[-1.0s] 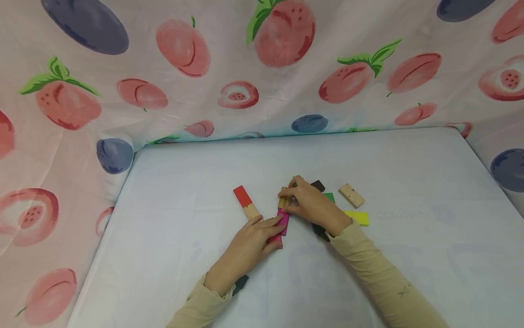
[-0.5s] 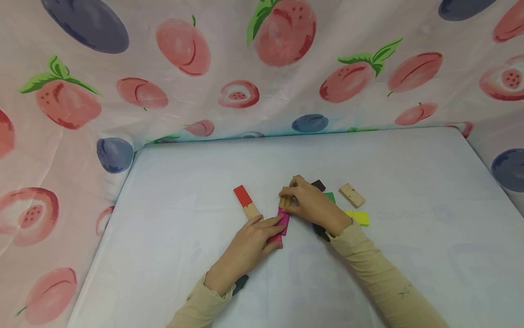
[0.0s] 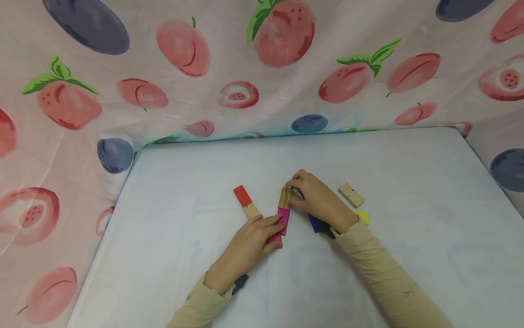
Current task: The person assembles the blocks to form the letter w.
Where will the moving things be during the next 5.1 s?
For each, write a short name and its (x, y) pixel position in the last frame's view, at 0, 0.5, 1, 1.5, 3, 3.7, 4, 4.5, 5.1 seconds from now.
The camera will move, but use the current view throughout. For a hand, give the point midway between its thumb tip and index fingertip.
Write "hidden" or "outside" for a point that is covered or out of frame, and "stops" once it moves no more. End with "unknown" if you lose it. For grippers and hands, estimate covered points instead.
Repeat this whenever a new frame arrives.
left hand: (285, 233) (287, 227) (290, 220) (292, 218) (291, 218) (290, 214) (290, 209) (294, 200) (295, 196)
right hand: (289, 195) (295, 188) (297, 183) (297, 181) (295, 184) (298, 181) (301, 182) (307, 186) (307, 189)

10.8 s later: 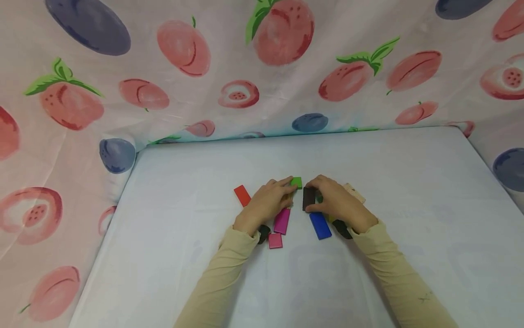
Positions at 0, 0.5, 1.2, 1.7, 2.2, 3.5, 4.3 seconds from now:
right hand: (307, 198) (309, 195) (308, 194) (306, 194) (307, 193) (316, 200) (321, 216)

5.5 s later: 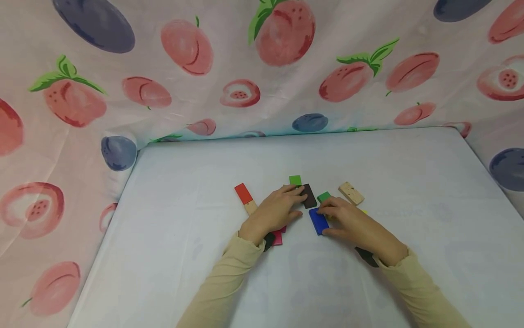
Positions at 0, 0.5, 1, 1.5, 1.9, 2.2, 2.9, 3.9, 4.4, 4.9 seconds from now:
left hand: (306, 206) (306, 206) (306, 205) (306, 202) (299, 203) (294, 210) (290, 213) (290, 215) unknown
right hand: (322, 224) (320, 221) (320, 220) (319, 221) (320, 218) (325, 213) (327, 202) (324, 200) stops

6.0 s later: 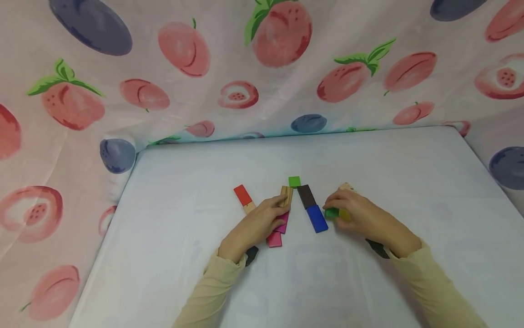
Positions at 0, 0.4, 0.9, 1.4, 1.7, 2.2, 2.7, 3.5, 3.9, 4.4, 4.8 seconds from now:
dark green square block: (332, 213) (333, 220) (334, 226) (335, 233) (336, 235) stops
right hand: (332, 215) (333, 221) (334, 229) (335, 235) (336, 239) (337, 238) (337, 240) (335, 239) (335, 239) (333, 239) (337, 227)

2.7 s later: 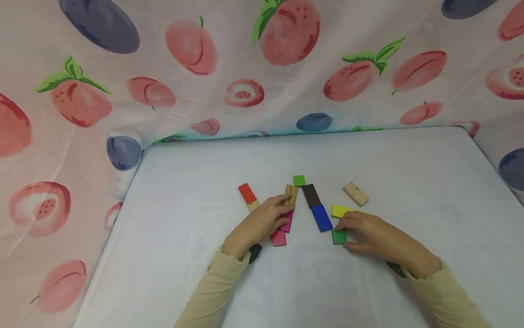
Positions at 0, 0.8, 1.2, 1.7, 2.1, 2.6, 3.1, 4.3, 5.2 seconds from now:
right hand: (342, 240) (340, 240) (340, 240) (338, 239) (342, 227) (344, 218) (345, 214) (344, 209) (342, 204)

